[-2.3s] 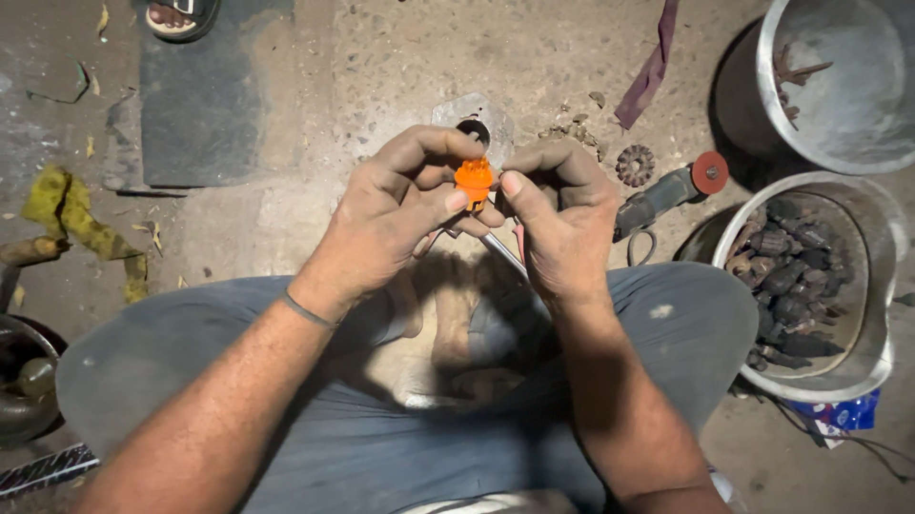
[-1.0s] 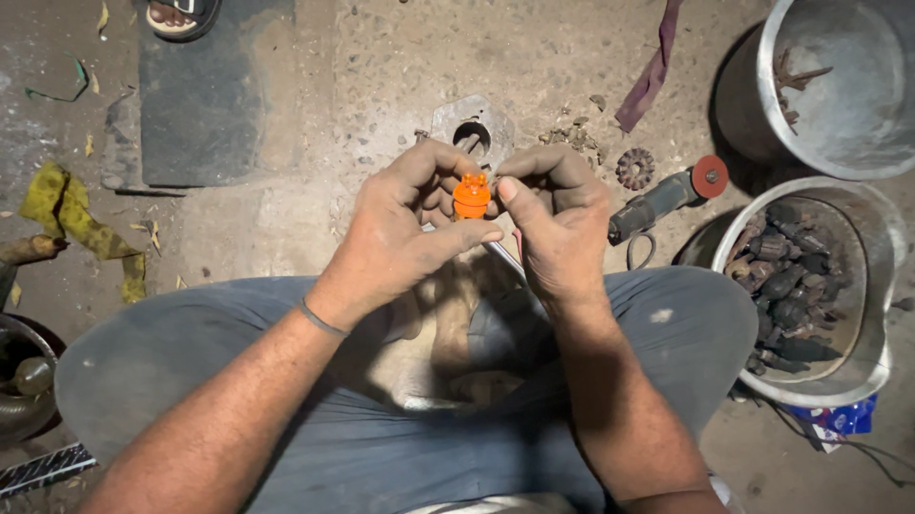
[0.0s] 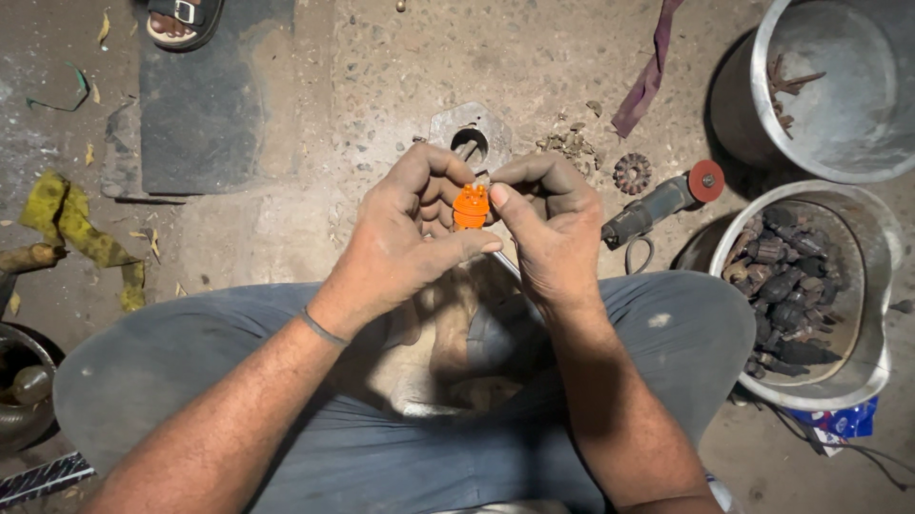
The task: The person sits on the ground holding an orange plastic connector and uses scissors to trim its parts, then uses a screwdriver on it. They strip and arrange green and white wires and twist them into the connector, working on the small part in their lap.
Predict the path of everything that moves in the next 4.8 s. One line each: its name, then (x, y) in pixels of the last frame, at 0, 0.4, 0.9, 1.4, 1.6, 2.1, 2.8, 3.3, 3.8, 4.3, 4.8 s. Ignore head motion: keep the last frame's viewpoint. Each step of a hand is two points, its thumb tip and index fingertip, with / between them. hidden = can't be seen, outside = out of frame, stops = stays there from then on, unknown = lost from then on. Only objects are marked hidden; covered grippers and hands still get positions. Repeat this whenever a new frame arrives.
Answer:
orange plastic connector: (470, 207) (464, 205) (418, 146) (408, 160) (391, 163) (353, 149) (373, 177) (378, 196) (415, 205) (412, 212) (413, 216)
green-handled tester screwdriver: hidden hidden (432, 239) hidden hidden hidden (442, 166) (520, 214) (538, 208) (526, 214) (521, 217)
short green wire: hidden (481, 177) (497, 198) (406, 193) hidden hidden hidden hidden (455, 188) hidden hidden
left hand: (495, 243)/(469, 183) (485, 230)/(463, 177) (435, 164)/(431, 145) (394, 157)/(416, 162) (368, 166)/(397, 157) (342, 167)/(362, 137) (370, 198)/(393, 164) (384, 216)/(409, 191) (420, 225)/(439, 208) (419, 233)/(437, 213) (417, 240)/(437, 216)
right hand: (498, 191)/(503, 181) (490, 197)/(495, 187) (519, 172)/(520, 162) (409, 206)/(411, 204) (389, 209)/(386, 210) (397, 199)/(403, 177) (406, 182)/(433, 141) (508, 218)/(552, 192) (528, 212)/(574, 194) (514, 221)/(562, 202) (511, 217)/(556, 200)

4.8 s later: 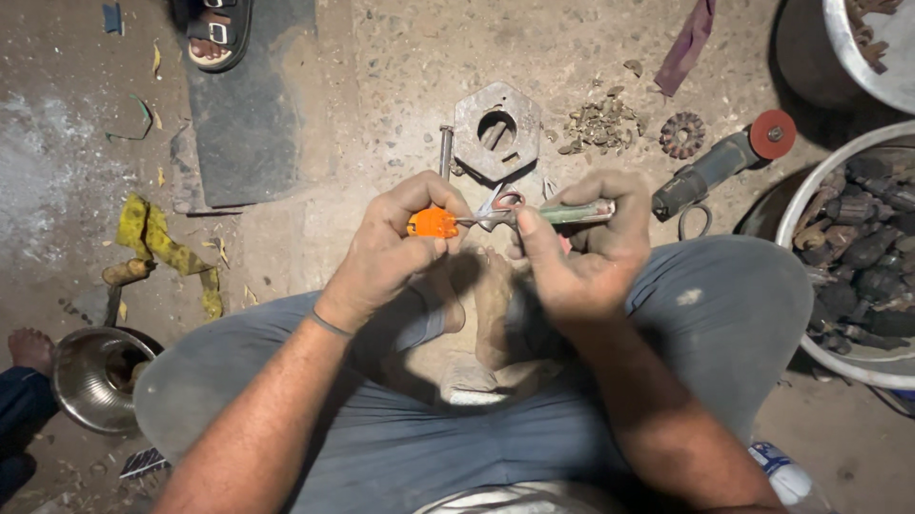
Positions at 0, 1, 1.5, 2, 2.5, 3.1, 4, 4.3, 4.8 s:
green-handled tester screwdriver: (540, 216) (537, 210) (534, 208) (536, 219) (517, 244) (517, 253) (518, 252) (515, 243) (511, 237)
left hand: (439, 247)/(457, 220) (443, 240)/(455, 218) (440, 244)/(461, 219) (439, 246)/(457, 224) (425, 241)/(444, 232) (408, 212)/(435, 229) (417, 214)/(444, 232) (424, 218)/(441, 230) (418, 206)/(434, 225)
right hand: (531, 214)/(576, 194) (550, 195)/(556, 195) (547, 197)/(558, 190) (541, 216)/(544, 214) (522, 256)/(515, 230) (514, 255)/(514, 238) (511, 260)/(512, 236) (511, 249)/(508, 229) (514, 244)/(501, 226)

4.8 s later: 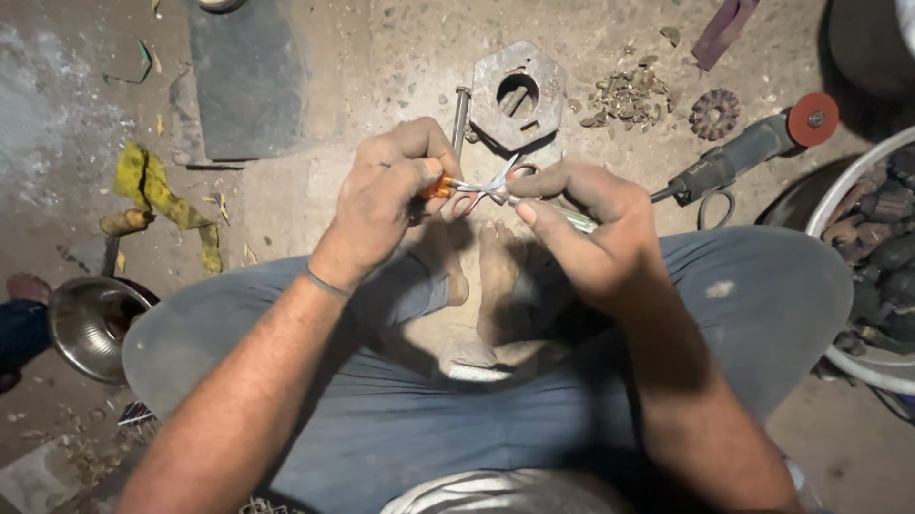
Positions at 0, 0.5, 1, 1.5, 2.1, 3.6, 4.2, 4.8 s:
orange plastic connector: (440, 187) (437, 189) (440, 191) (475, 165) hidden hidden (448, 148) (445, 165)
green-handled tester screwdriver: (532, 206) (522, 206) (517, 210) (512, 186) (488, 190) (475, 210) (502, 218) (481, 245)
short green wire: hidden hidden hidden hidden hidden hidden (425, 209) (426, 233)
left hand: (433, 164)/(449, 187) (433, 162)/(450, 186) (431, 166)/(446, 191) (469, 139)/(467, 153) (460, 134)/(461, 141) (428, 166)/(426, 189) (420, 161)/(466, 100) (407, 166)/(465, 112)
right hand: (535, 214)/(521, 193) (517, 219)/(501, 201) (505, 219)/(503, 203) (514, 196)/(512, 181) (496, 202)/(499, 186) (479, 216)/(467, 193) (468, 217)/(479, 195) (438, 230)/(442, 219)

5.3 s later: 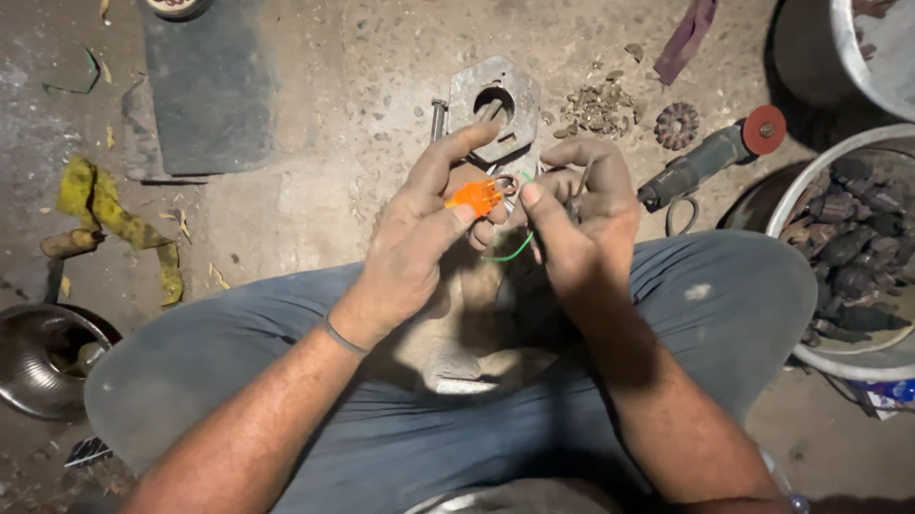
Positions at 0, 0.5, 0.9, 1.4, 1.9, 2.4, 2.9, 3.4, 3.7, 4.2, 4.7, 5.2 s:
orange plastic connector: (476, 198) (476, 218) (501, 210) (486, 198) (471, 203) (473, 206) (477, 213) (486, 216) stops
green-handled tester screwdriver: (576, 203) (556, 207) (552, 197) (546, 197) (550, 206) (583, 208) (576, 204) (572, 206) (568, 212) (568, 232) (552, 236) (559, 231)
short green wire: (520, 246) (522, 204) (518, 200) (513, 195) (518, 178) (519, 190) (529, 192) (517, 167) (538, 135) (537, 135) (540, 125) (538, 135)
left hand: (469, 213)/(491, 131) (470, 237)/(497, 145) (498, 227)/(498, 186) (473, 213)/(481, 187) (464, 200)/(470, 187) (459, 203)/(470, 185) (465, 208)/(479, 190) (475, 214)/(486, 193) (479, 212)/(490, 194) (477, 216)/(491, 196) (466, 214)/(490, 195) (469, 214)/(487, 197)
right hand: (528, 196)/(536, 173) (509, 213)/(500, 200) (515, 202)/(502, 192) (508, 207)/(497, 186) (508, 210)/(504, 187) (538, 199)/(535, 183) (530, 206)/(531, 191) (530, 213)/(533, 199) (525, 219)/(527, 209) (532, 209)/(537, 203) (528, 213)/(524, 199) (521, 213)/(527, 198)

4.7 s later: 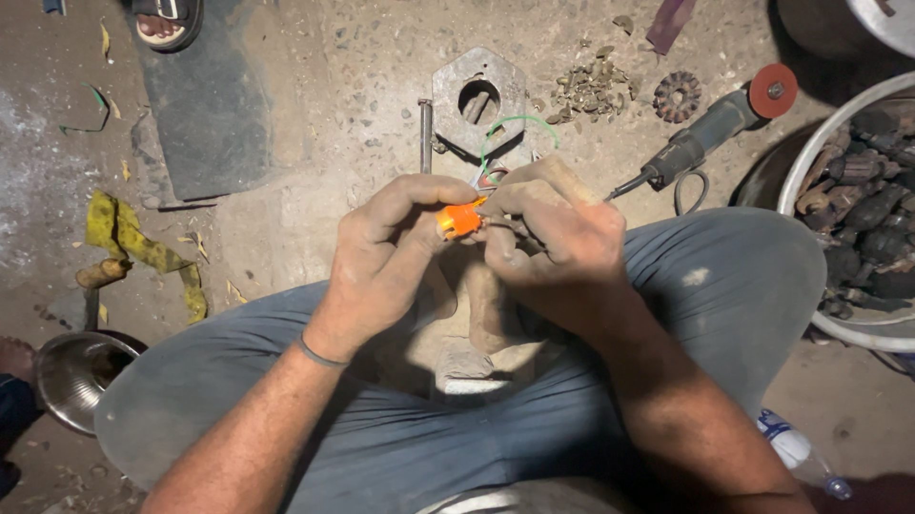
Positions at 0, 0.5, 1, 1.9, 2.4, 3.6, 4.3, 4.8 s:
orange plastic connector: (459, 220) (458, 216) (463, 216) (478, 242) (468, 201) (434, 193) stops
green-handled tester screwdriver: (526, 236) (535, 228) (543, 206) (539, 200) (522, 197) (496, 220) (487, 204) (513, 209)
short green wire: (500, 121) (502, 131) (490, 156) (498, 262) hidden (487, 145) (485, 156) (468, 184)
left hand: (439, 220)/(461, 198) (442, 219)/(458, 200) (447, 219)/(463, 194) (466, 237)/(489, 215) (447, 211)/(463, 181) (422, 196)/(441, 172) (421, 195)/(436, 174) (421, 194)/(436, 179)
right hand: (500, 213)/(492, 201) (495, 214)/(497, 197) (518, 203)/(513, 188) (492, 200)/(488, 182) (490, 204)/(479, 179) (486, 219)/(464, 182) (477, 220)/(459, 176) (483, 207)/(491, 194)

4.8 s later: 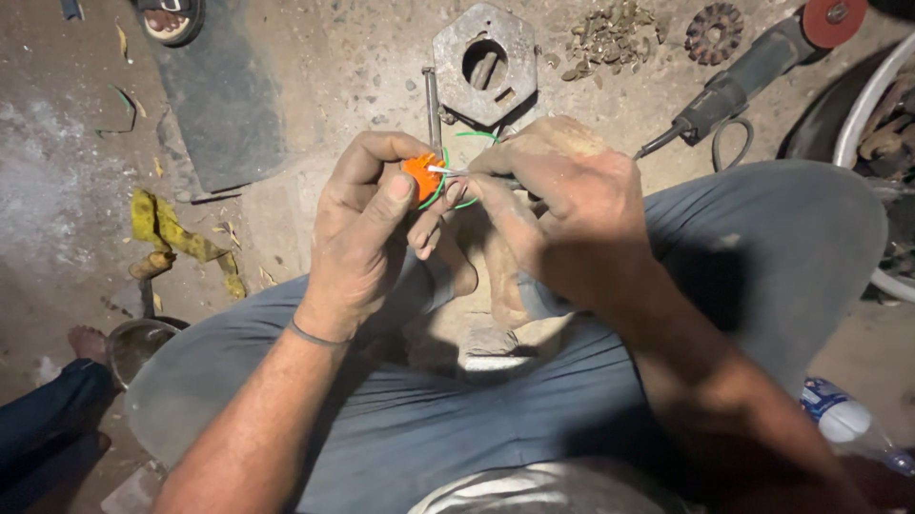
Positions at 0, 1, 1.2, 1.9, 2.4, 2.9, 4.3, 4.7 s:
orange plastic connector: (420, 176) (433, 188) (435, 189) (444, 191) (400, 180) (404, 184) (415, 160) (403, 141)
green-handled tester screwdriver: (503, 184) (509, 200) (516, 197) (541, 166) (550, 175) (525, 190) (558, 136) (563, 112)
short green wire: (455, 160) (462, 167) (462, 173) (466, 192) (487, 188) (479, 210) (484, 136) (462, 153)
left hand: (401, 176)/(422, 156) (420, 182)/(432, 169) (414, 180)/(435, 171) (415, 178)/(440, 167) (371, 176)/(411, 163) (373, 175)/(413, 169) (451, 147)/(462, 156) (431, 134)/(433, 135)
right hand: (469, 184)/(478, 169) (477, 195)/(494, 189) (484, 197)/(499, 191) (492, 166)/(498, 158) (517, 160)/(521, 137) (519, 192)/(524, 165) (542, 124)/(546, 125) (545, 122)/(541, 101)

